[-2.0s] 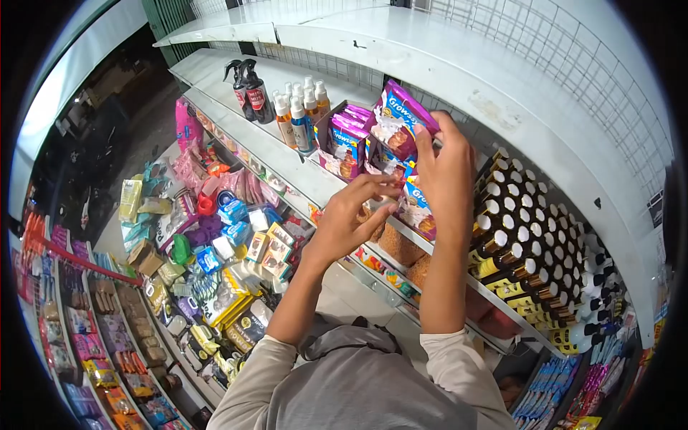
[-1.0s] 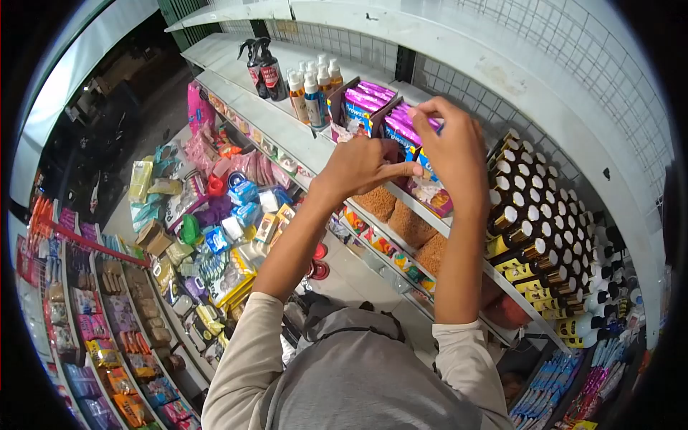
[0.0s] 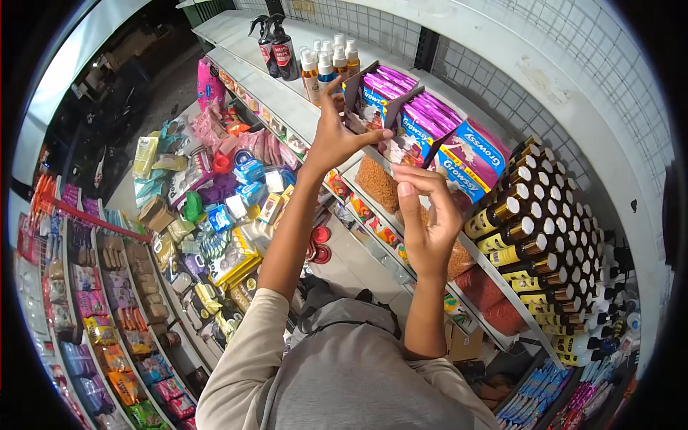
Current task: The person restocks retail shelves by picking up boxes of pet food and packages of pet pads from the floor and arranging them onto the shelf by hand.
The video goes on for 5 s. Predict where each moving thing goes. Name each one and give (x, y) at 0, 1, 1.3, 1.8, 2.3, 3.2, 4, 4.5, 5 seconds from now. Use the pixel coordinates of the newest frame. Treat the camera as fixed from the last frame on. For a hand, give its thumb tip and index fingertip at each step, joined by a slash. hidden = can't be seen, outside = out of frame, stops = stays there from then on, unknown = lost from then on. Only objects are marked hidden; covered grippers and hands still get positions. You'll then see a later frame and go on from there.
yellow Hambil hamster food box: (270, 207) (270, 207) (270, 207) (270, 207) (270, 207) (272, 230) (325, 211) (623, 204) hidden
left hand: (392, 135)/(342, 81) (271, 194)/(306, 180) (319, 206)/(310, 185) (278, 239)/(285, 241) (261, 233)/(266, 236) (267, 231)/(271, 232) (315, 238)/(307, 203) (508, 204)/(517, 55) (587, 121)/(579, 93)
right hand: (407, 185)/(405, 181) (302, 212)/(306, 184) (311, 203)/(290, 209) (292, 215)/(285, 222) (270, 204)/(273, 211) (277, 221)/(278, 225) (341, 226)/(338, 193) unknown

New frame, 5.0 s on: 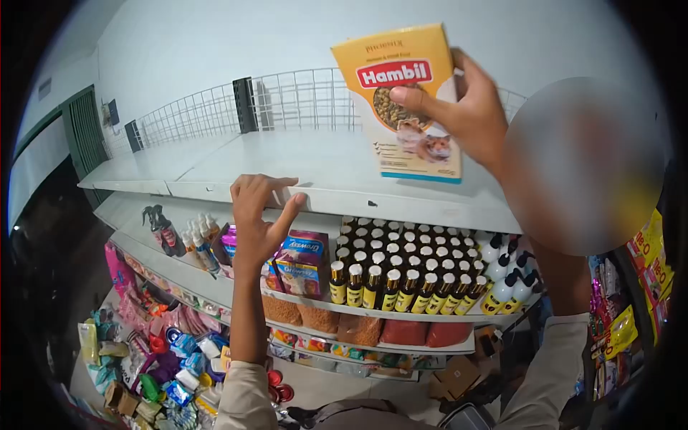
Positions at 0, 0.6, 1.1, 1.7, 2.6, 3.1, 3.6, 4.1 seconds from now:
yellow Hambil hamster food box: (403, 105) (340, 116) (319, 118) (329, 122) (348, 111) stops
left hand: (302, 197)/(291, 187) (302, 195)/(282, 174) (298, 204)/(284, 170) (296, 201)/(286, 173) (286, 203)/(275, 177) (279, 208)/(265, 177) (210, 324)/(220, 311) (240, 392)/(249, 391)
right hand: (399, 96)/(416, 65) (335, 96)/(354, 81) (314, 144)/(325, 125) (327, 153)/(336, 144) (344, 143)/(358, 127) (357, 134)/(382, 105) (195, 322)/(196, 309) (239, 381)/(246, 379)

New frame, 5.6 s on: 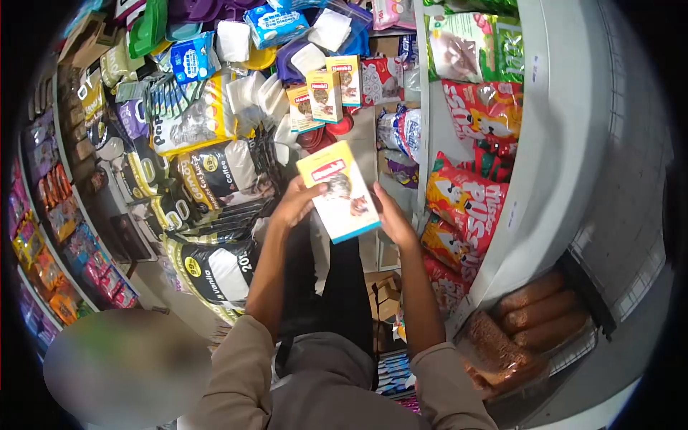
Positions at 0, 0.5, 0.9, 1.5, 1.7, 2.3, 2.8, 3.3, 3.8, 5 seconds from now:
yellow Hambil hamster food box: (339, 191) (389, 309) outside outside outside outside hidden hidden hidden hidden
left hand: (323, 185)/(322, 172) (393, 315)/(385, 225) outside outside outside unknown
right hand: (377, 185)/(360, 189) (400, 292)/(394, 264) outside outside outside outside unknown

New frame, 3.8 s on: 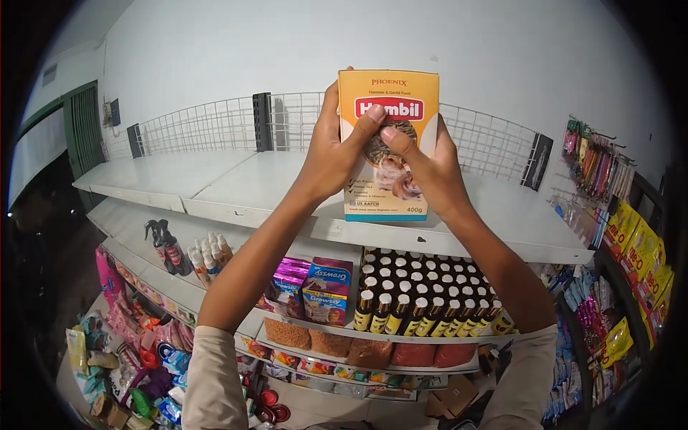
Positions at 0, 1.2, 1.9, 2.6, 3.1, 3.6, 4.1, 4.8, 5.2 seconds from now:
yellow Hambil hamster food box: hidden (427, 126) (392, 144) (399, 145) (392, 145) (387, 150) (401, 151) stops
yellow Hambil hamster food box: (387, 146) (376, 155) (334, 127) (358, 133) hidden hidden hidden hidden hidden
left hand: (381, 107)/(363, 80) (365, 162)/(351, 105) (322, 131)/(304, 103) (366, 141)/(355, 116) (368, 135)/(368, 119) (373, 176)/(374, 138) (390, 179)/(382, 147) (404, 181)/(395, 136) (383, 174)/(352, 127)
right hand: (393, 132)/(399, 114) (397, 148)/(400, 133) (411, 148)/(428, 127) (415, 154)/(427, 137) (408, 155)/(415, 137) (403, 164)/(414, 141) (416, 166)/(423, 136) (413, 180)/(423, 134) (431, 172)/(454, 120)

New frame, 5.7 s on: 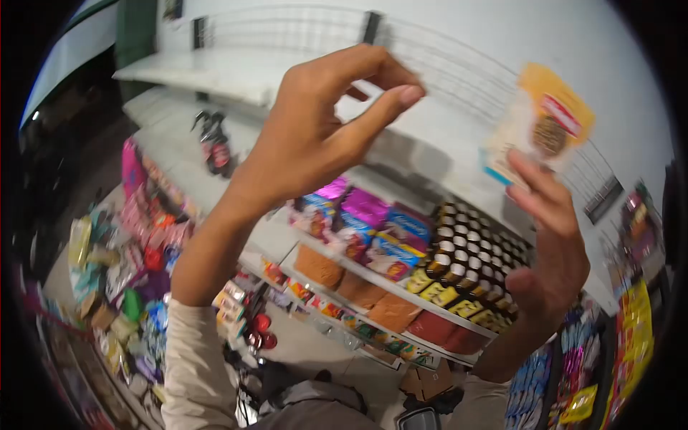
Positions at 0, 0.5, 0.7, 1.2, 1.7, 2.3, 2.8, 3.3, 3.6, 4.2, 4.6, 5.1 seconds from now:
yellow Hambil hamster food box: hidden (223, 302) (223, 302) (228, 304) (229, 308) (233, 303) (517, 286) (622, 196) (596, 182) (572, 166) (564, 160) (567, 160)
left hand: (413, 103)/(406, 83) (156, 239)/(161, 244) (161, 289)/(166, 291) (224, 319)/(225, 320) (218, 330)/(221, 332) (228, 299)/(230, 299) (489, 338)/(443, 223) (591, 173)/(580, 117) (575, 152)/(563, 110) (576, 143)/(537, 101) (558, 127)/(531, 110) (556, 140)/(534, 130)
right hand: (502, 267)/(519, 174) (197, 240)/(197, 244) (205, 265)/(205, 271) (230, 305)/(236, 301) (231, 312)/(236, 309) (238, 295)/(242, 293) (508, 333)/(526, 291) (614, 199)/(609, 162) (583, 187)/(594, 155) (553, 192)/(561, 138) (551, 198)/(548, 142) (562, 190)/(554, 154)

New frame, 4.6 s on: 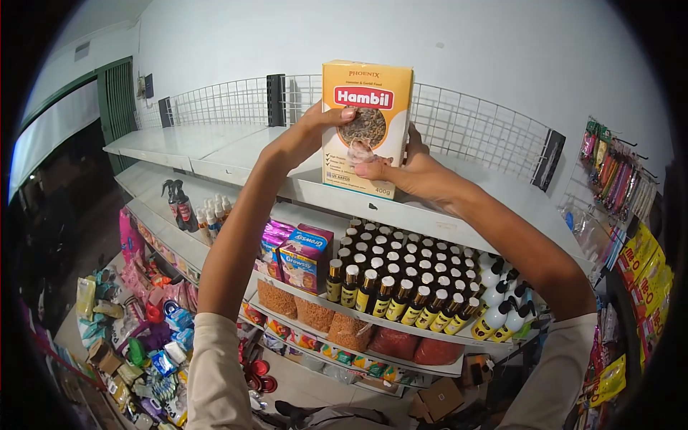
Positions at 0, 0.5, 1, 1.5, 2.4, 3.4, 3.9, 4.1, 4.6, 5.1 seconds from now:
yellow Hambil hamster food box: (225, 339) (225, 339) (225, 339) (225, 339) (225, 339) (233, 351) (188, 291) (200, 261) (278, 104) (292, 117)
left hand: (351, 107)/(357, 106) (352, 119)/(363, 122) (327, 105)/(351, 105) (170, 320)/(175, 317) (219, 366)/(225, 366) (213, 358)/(221, 361) (176, 306)/(175, 290) (175, 277)/(170, 250) (241, 126)/(238, 98) (273, 119)/(259, 102)
right hand: (360, 170)/(391, 124) (368, 157)/(409, 132) (370, 153)/(387, 129) (298, 343)/(290, 330) (241, 343)/(244, 349) (235, 347)/(235, 353) (185, 301)/(190, 288) (187, 283)/(197, 253) (315, 182)/(380, 121) (388, 149)/(413, 120)

